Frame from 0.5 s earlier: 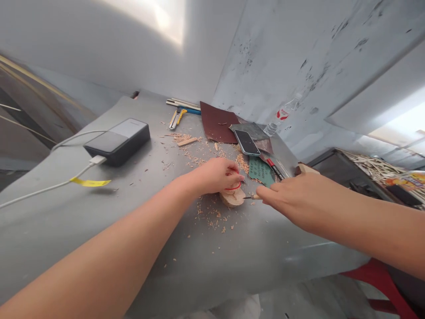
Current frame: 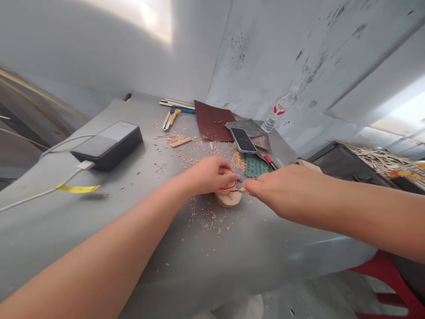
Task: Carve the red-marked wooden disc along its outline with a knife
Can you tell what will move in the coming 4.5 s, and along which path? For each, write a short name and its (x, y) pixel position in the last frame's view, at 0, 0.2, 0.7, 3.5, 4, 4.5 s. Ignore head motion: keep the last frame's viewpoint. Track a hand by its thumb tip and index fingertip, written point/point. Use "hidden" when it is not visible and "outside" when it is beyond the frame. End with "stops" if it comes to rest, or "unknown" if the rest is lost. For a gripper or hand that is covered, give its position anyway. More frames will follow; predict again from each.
wood-handled carving knife: (242, 190) (241, 189) (242, 188) (236, 190) (248, 202) (241, 199)
right hand: (280, 194)/(267, 200) (281, 194)/(265, 199) (285, 189)/(268, 197) (266, 192)/(246, 189) (279, 213)/(250, 201) (262, 209)/(240, 198)

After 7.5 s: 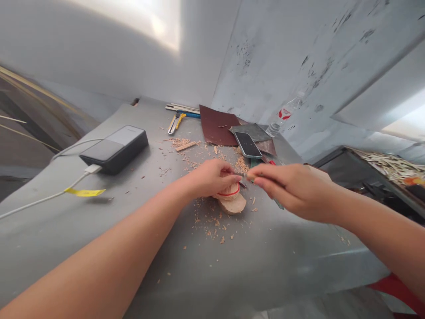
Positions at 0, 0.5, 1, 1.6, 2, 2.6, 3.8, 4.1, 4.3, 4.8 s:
red-marked wooden disc: (229, 190) (225, 169) (226, 173) (208, 172) (216, 166) (227, 157) (241, 148) (235, 137) (236, 135) (241, 139)
wood-handled carving knife: (251, 178) (255, 149) (241, 173) (240, 173) (237, 184) (247, 169) (262, 166) (260, 165) (260, 166) (256, 166)
left hand: (241, 178)/(234, 183) (237, 143)/(230, 160) (240, 141)/(231, 162) (214, 131)/(220, 162) unknown
right hand: (257, 171)/(250, 179) (249, 149)/(246, 161) (233, 177)/(246, 189) (237, 176)/(246, 191) (230, 187)/(241, 199) (237, 170)/(238, 188) (257, 149)/(252, 171) (256, 153)/(243, 171) (259, 152)/(240, 170) (253, 155)/(240, 174)

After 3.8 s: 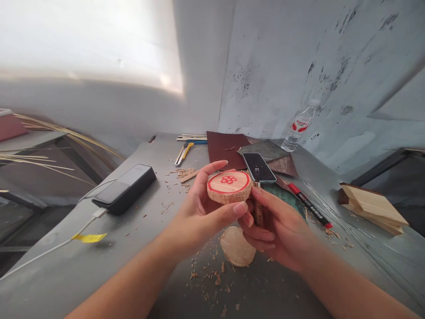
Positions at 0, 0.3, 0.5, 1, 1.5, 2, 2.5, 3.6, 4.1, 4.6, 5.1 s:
red-marked wooden disc: (229, 185) (220, 174) (217, 175) (221, 181) (208, 191) (206, 201) (209, 200) (200, 195) (201, 198) (196, 202) (190, 203)
wood-handled carving knife: (258, 208) (254, 208) (254, 208) (250, 208) (232, 223) (225, 231) (227, 230) (229, 228) (230, 228) (228, 233) (226, 233)
left hand: (242, 200)/(227, 165) (211, 176)/(217, 164) (202, 173)/(214, 168) (206, 174)/(223, 176) (197, 155)/(223, 179) (201, 157)/(224, 190) (208, 162)/(218, 197) (199, 156)/(216, 197) (197, 167)/(224, 177) (190, 170)/(207, 181) (187, 172)/(185, 187)
right hand: (248, 185)/(247, 214) (246, 192)/(234, 215) (251, 191)/(230, 213) (243, 196)/(232, 218) (225, 220)/(224, 244) (222, 230)/(224, 258) (222, 229)/(238, 257) (223, 231)/(236, 250) (224, 232)/(236, 250) (220, 236)/(232, 252) (220, 237)/(234, 253)

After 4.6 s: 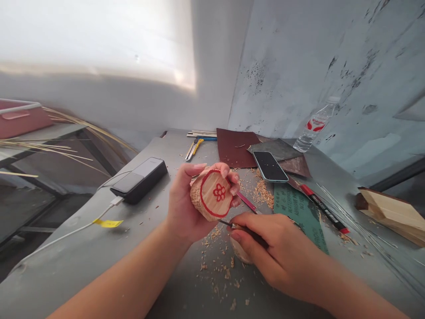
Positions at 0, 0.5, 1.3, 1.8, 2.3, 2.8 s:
red-marked wooden disc: (212, 195) (205, 196) (206, 201) (201, 197) (206, 202) (220, 181)
wood-handled carving knife: (240, 229) (238, 229) (236, 235) (238, 230) (236, 235) (247, 214)
left hand: (207, 163)/(223, 175) (203, 165)/(201, 180) (207, 175)/(202, 186) (203, 171)/(198, 181) (209, 178)/(204, 187) (203, 147)/(226, 174)
right hand: (233, 231)/(244, 248) (232, 232)/(246, 250) (229, 238)/(244, 261) (233, 234)/(250, 256) (232, 239)/(235, 252) (245, 212)/(234, 239)

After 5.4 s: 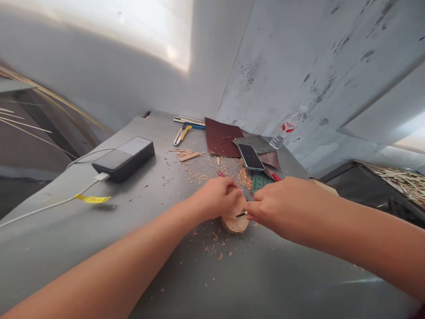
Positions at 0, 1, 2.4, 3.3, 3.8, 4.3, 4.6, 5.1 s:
red-marked wooden disc: (236, 206) (238, 206) (239, 206) (243, 191) (241, 209) (242, 213) stops
wood-handled carving knife: (246, 214) (244, 216) (243, 220) (274, 211) (272, 223) (267, 225) (262, 224) (258, 224)
left hand: (239, 190)/(238, 195) (238, 190)/(236, 194) (239, 190)/(236, 196) (239, 199)/(256, 195) (252, 228)/(252, 219) (249, 235)/(249, 223) (247, 233)/(247, 224) (238, 228)/(238, 222)
right hand: (273, 213)/(267, 218) (276, 235)/(262, 236) (271, 230)/(258, 234) (271, 212)/(258, 201) (277, 224)/(282, 235) (297, 229)/(282, 231) (298, 230)/(274, 228) (295, 235)/(278, 238)

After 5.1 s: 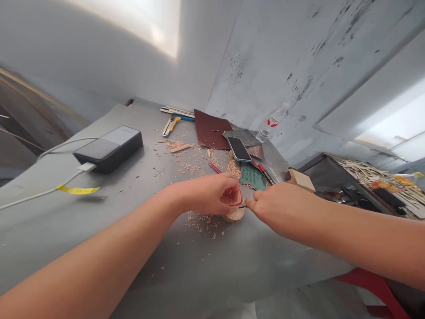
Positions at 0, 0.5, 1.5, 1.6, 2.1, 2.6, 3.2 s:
wood-handled carving knife: (246, 206) (247, 206) (244, 213) (243, 209) (237, 210) stops
left hand: (230, 209)/(230, 205) (229, 209)/(232, 202) (234, 205)/(236, 200) (234, 205)/(237, 199) (234, 205)/(234, 203) stops
right hand: (277, 212)/(263, 216) (270, 208)/(267, 216) (277, 217)/(264, 223) (278, 215)/(264, 221) (271, 223)/(261, 228) (264, 223)/(257, 227) (266, 226)/(253, 226)

